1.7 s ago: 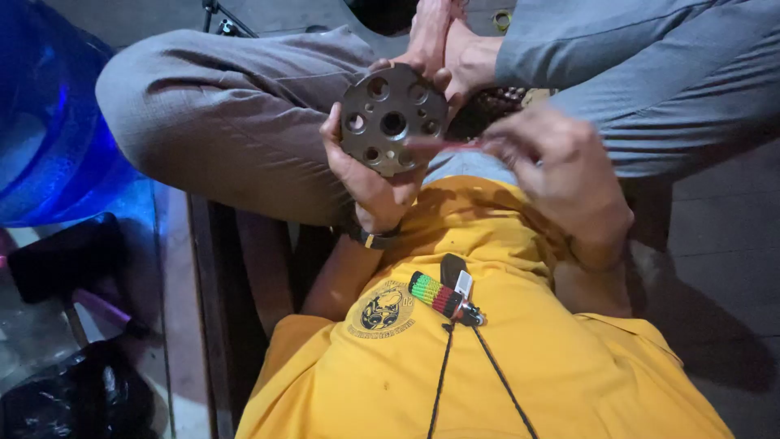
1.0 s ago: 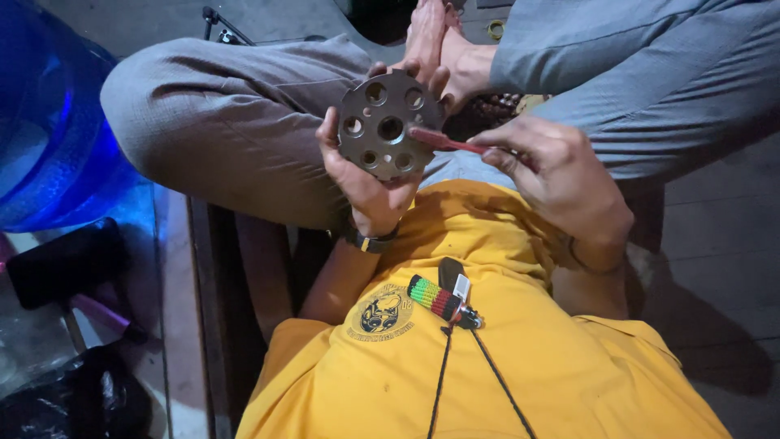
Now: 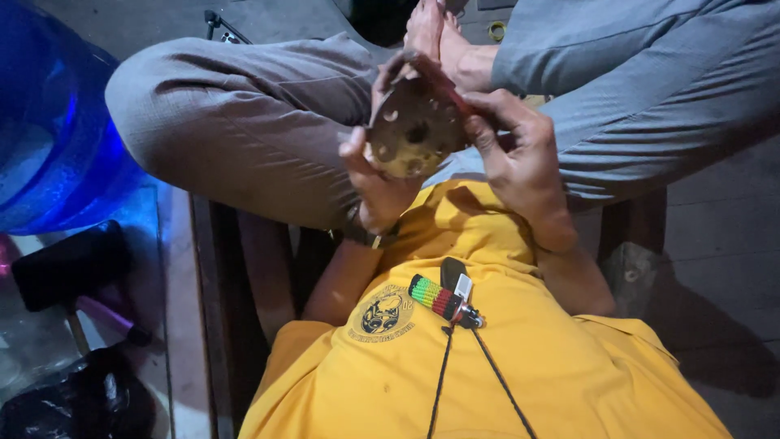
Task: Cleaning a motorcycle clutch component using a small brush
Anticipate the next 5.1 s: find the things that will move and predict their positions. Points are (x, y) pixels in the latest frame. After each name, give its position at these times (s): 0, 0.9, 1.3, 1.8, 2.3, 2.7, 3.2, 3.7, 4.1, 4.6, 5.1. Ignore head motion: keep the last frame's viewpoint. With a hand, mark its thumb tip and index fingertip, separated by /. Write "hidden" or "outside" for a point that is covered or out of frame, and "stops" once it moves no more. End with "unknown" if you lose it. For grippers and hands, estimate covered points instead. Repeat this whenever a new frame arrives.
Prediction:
red toothbrush: (463, 107) (476, 105) (464, 109) (439, 130) (458, 114) (450, 115) (430, 144) (451, 117) (440, 132) (434, 132) (440, 137)
left hand: (413, 156)/(368, 117) (355, 111)/(398, 75) (363, 105)/(400, 81) (358, 110)/(396, 90) (346, 109)/(373, 70) (359, 132)/(384, 69) (364, 132)/(384, 100) (364, 132)/(385, 100) (363, 118)/(398, 88) (375, 122)/(406, 96) (370, 123)/(404, 92)
right hand: (465, 117)/(458, 104) (478, 122)/(477, 92) (465, 127)/(459, 102) (443, 148)/(435, 125) (462, 135)/(457, 111) (457, 143)/(451, 112) (455, 164)/(434, 136) (459, 146)/(454, 118) (451, 155)/(442, 129) (447, 157)/(437, 127) (458, 159)/(445, 131)

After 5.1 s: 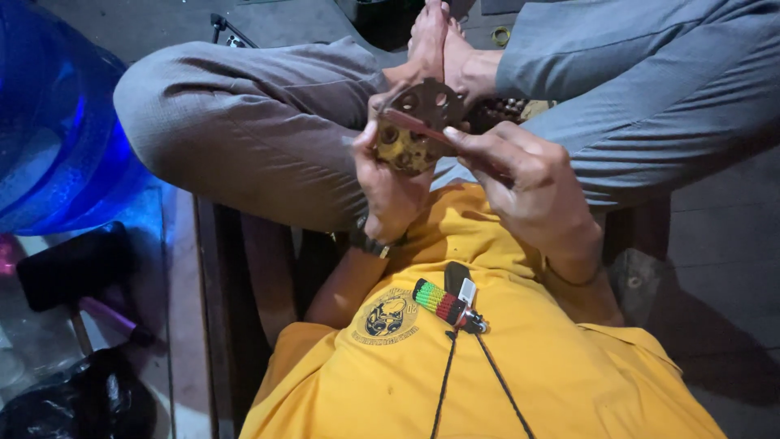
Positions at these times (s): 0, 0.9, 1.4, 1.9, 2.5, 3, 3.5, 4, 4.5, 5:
round metal clutch plate with holes: (419, 127) (435, 135) (429, 134) (411, 122) (418, 126) (428, 129) (415, 123) (415, 119) (411, 119) (419, 125)
red toothbrush: (444, 139) (440, 131) (446, 134) (462, 139) (457, 136) (447, 142) (450, 171) (457, 152) (457, 137) (445, 156)
left hand: (374, 124)/(408, 93) (392, 130)/(418, 92) (387, 128)/(415, 100) (366, 110)/(396, 84) (371, 116)/(403, 90) (381, 117)/(415, 94) (361, 116)/(399, 88) (360, 117)/(398, 88) (361, 116)/(393, 83) (369, 117)/(408, 90)
right hand: (461, 161)/(449, 133) (462, 155)/(449, 129) (463, 159)/(453, 131) (470, 163)/(459, 132) (469, 158)/(458, 129) (465, 168)/(449, 138) (475, 183)/(449, 152) (478, 182)/(453, 140) (465, 161)/(452, 128) (474, 179)/(443, 144)

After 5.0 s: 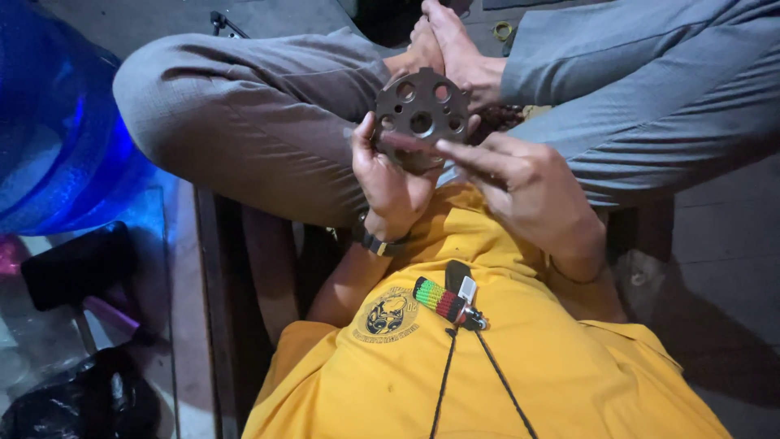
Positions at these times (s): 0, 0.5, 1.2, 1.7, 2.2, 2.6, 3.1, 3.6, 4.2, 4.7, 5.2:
red toothbrush: (447, 152) (474, 116) (463, 138) (474, 115) (469, 128) (469, 132) (444, 145) (447, 141) (460, 129) (447, 154) (468, 147)
right hand: (477, 176)/(446, 140) (483, 146)/(471, 110) (476, 158)/(462, 120) (484, 148)/(475, 107) (485, 157)/(469, 118) (484, 156)/(469, 120) (466, 167)/(449, 128) (463, 165)/(445, 127) (469, 151)/(458, 112) (472, 171)/(445, 134) (472, 167)/(478, 135)

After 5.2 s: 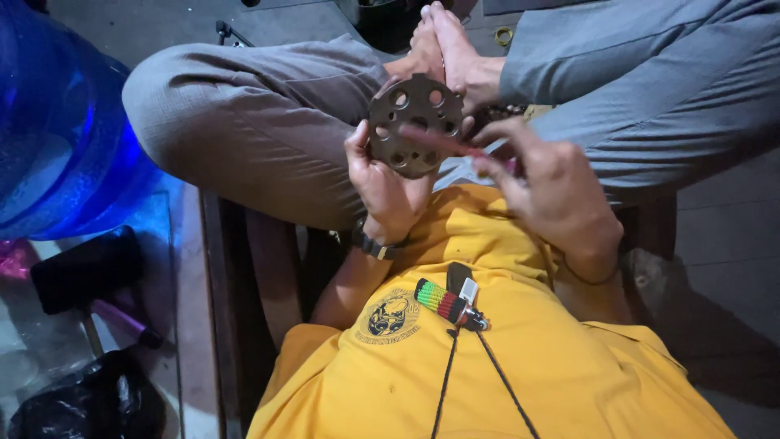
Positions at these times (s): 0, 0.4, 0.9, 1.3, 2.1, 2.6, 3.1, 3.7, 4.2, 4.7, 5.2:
red toothbrush: (469, 150) (476, 138) (482, 151) (481, 164) (482, 155) (491, 133) (466, 170) (469, 154) (466, 169) (467, 169) (471, 149)
right hand: (474, 170)/(479, 138) (486, 161)/(498, 148) (497, 169)/(505, 157) (494, 178)/(503, 165) (495, 172)/(504, 159) (504, 159)/(514, 146) (483, 187)/(488, 170) (480, 176)/(488, 164) (481, 187)/(484, 173) (482, 184)/(490, 170) (482, 171)/(490, 159)

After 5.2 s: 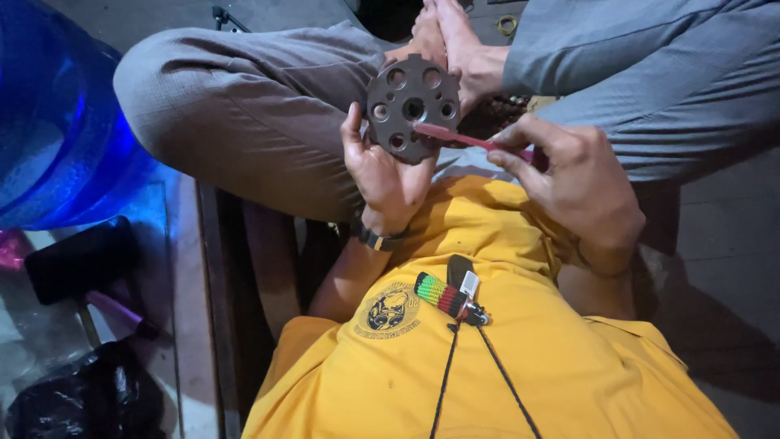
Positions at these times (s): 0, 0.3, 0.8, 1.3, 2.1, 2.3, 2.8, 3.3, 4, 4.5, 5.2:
round metal clutch plate with holes: (413, 109) (413, 110) (417, 109) (417, 111) (441, 122) stops
red toothbrush: (475, 141) (474, 149) (469, 164) (481, 149) (486, 143) (500, 126) (488, 143) (485, 145) (481, 143) (466, 143) (477, 136)
left hand: (354, 102)/(393, 70) (353, 104)/(395, 70) (355, 104)/(395, 78) (358, 105)/(398, 78) (373, 92)/(433, 67) (370, 93)/(433, 66) (375, 93)/(441, 67) (374, 95)/(438, 68) (372, 99)/(434, 77) stops
right hand: (486, 164)/(494, 151) (486, 169)/(492, 156) (484, 178)/(495, 166) (491, 164)/(498, 150) (483, 137)/(520, 130) (478, 135)/(529, 118) (470, 149)/(520, 127) (472, 148)/(519, 127) (461, 153)/(511, 124) (450, 148)/(503, 124) (460, 136)/(510, 117)

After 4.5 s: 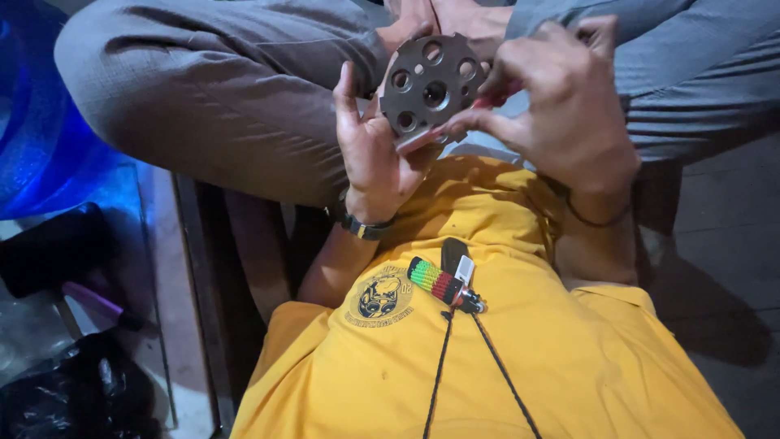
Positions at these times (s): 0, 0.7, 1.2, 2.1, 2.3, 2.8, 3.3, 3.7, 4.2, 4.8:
round metal clutch plate with holes: (433, 91) (436, 96) (436, 100) (436, 90) (459, 65) (506, 16) (439, 81) (459, 103) (447, 92) (444, 91)
red toothbrush: (461, 118) (473, 111) (492, 86) (495, 78) (495, 100) (542, 82) (501, 93) (495, 141) stops
left hand: (350, 68)/(425, 41) (352, 67)/(429, 39) (353, 70)/(429, 43) (354, 61)/(417, 32) (366, 28)/outside outside (358, 30)/outside (388, 55)/(470, 12) (375, 49)/outside (374, 47)/(459, 15)
right hand: (444, 124)/(502, 97) (454, 111)/(509, 90) (461, 100)/(522, 78) (490, 87)/(523, 82) (501, 97)/(530, 91) (557, 82)/(581, 83) (507, 104)/(539, 103) (503, 147)/(527, 137) (498, 142)/(520, 138) (496, 145)/(518, 140)

